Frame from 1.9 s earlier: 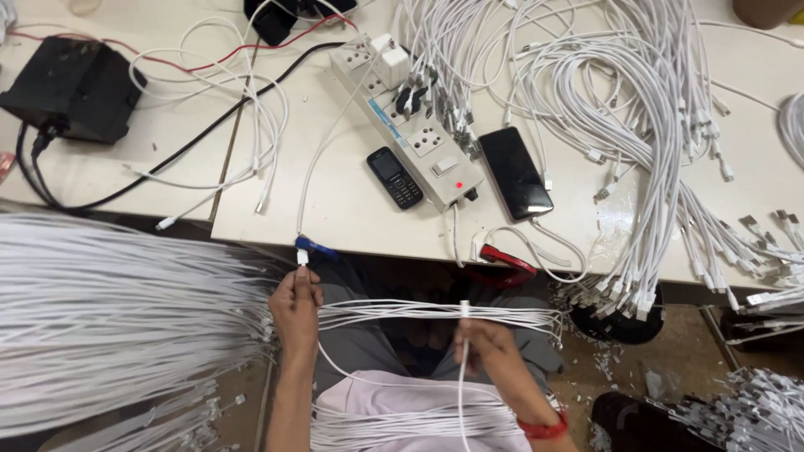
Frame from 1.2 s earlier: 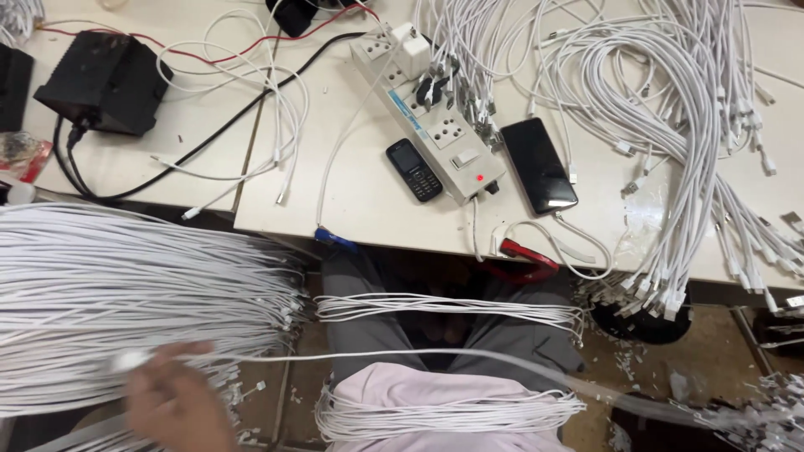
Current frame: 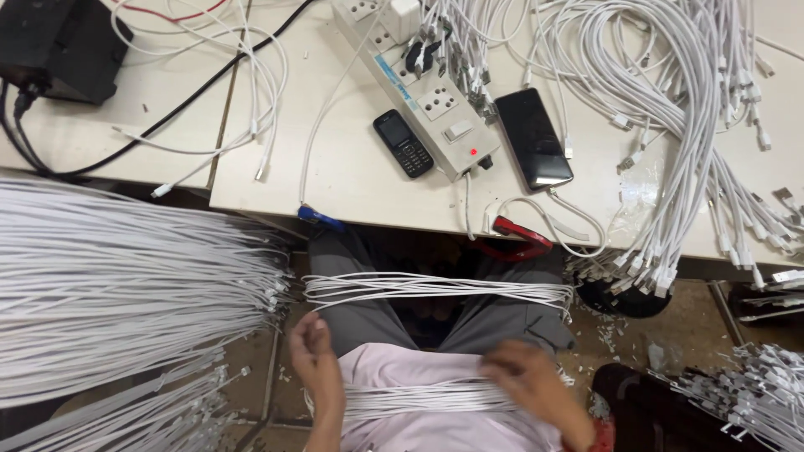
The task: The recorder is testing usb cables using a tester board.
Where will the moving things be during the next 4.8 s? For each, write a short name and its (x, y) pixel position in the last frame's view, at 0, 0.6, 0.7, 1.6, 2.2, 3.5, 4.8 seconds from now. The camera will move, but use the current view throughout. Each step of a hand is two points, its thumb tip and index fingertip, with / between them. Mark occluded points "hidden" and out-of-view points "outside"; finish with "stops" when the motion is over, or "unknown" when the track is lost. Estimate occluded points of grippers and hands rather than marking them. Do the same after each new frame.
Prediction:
white USB cable: hidden (426, 361) (429, 355) (561, 410) (536, 424) (440, 434) outside
left hand: (318, 325)/(312, 318) (389, 375)/(407, 396) (376, 374)/(400, 374) (197, 402)/(233, 393) (192, 330)/(207, 326) (307, 236)/(314, 247) (303, 228)/(312, 242)
right hand: (491, 366)/(489, 361) (457, 364)/(457, 360) (462, 359)/(465, 355) (730, 384)/(705, 385) (717, 386)/(690, 391) (519, 300)/(523, 296) (498, 254)/(512, 265)

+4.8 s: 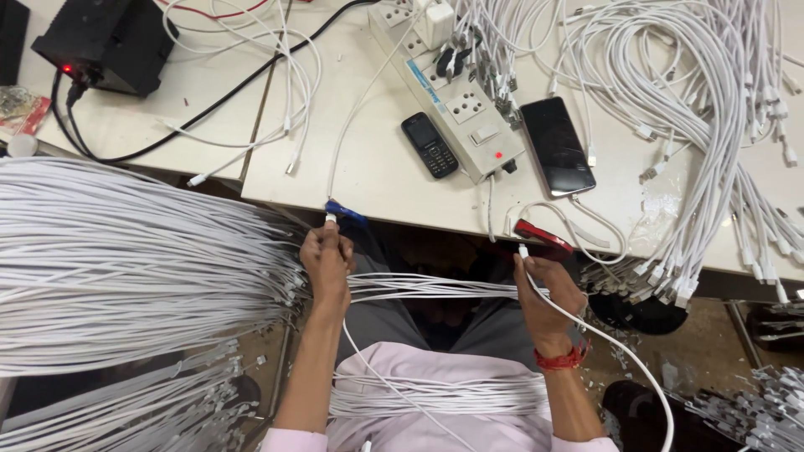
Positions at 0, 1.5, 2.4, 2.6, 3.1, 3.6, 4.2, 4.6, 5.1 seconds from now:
white USB cable: (467, 446) (452, 414) stops
left hand: (329, 221)/(337, 235) (369, 290)/(338, 257) (366, 294)/(336, 271) (366, 290)/(338, 267) (371, 277)/(339, 269) (366, 278)/(340, 277) (370, 297)/(338, 282) (371, 285)/(339, 278) (349, 271)/(334, 262)
right hand: (519, 256)/(533, 268) (519, 311)/(542, 287) (552, 320)/(561, 292) (537, 326)/(562, 284) (528, 306)/(579, 282) (527, 305)/(576, 293) (530, 311)/(565, 295) (535, 316)/(570, 277) (565, 290)/(584, 279)

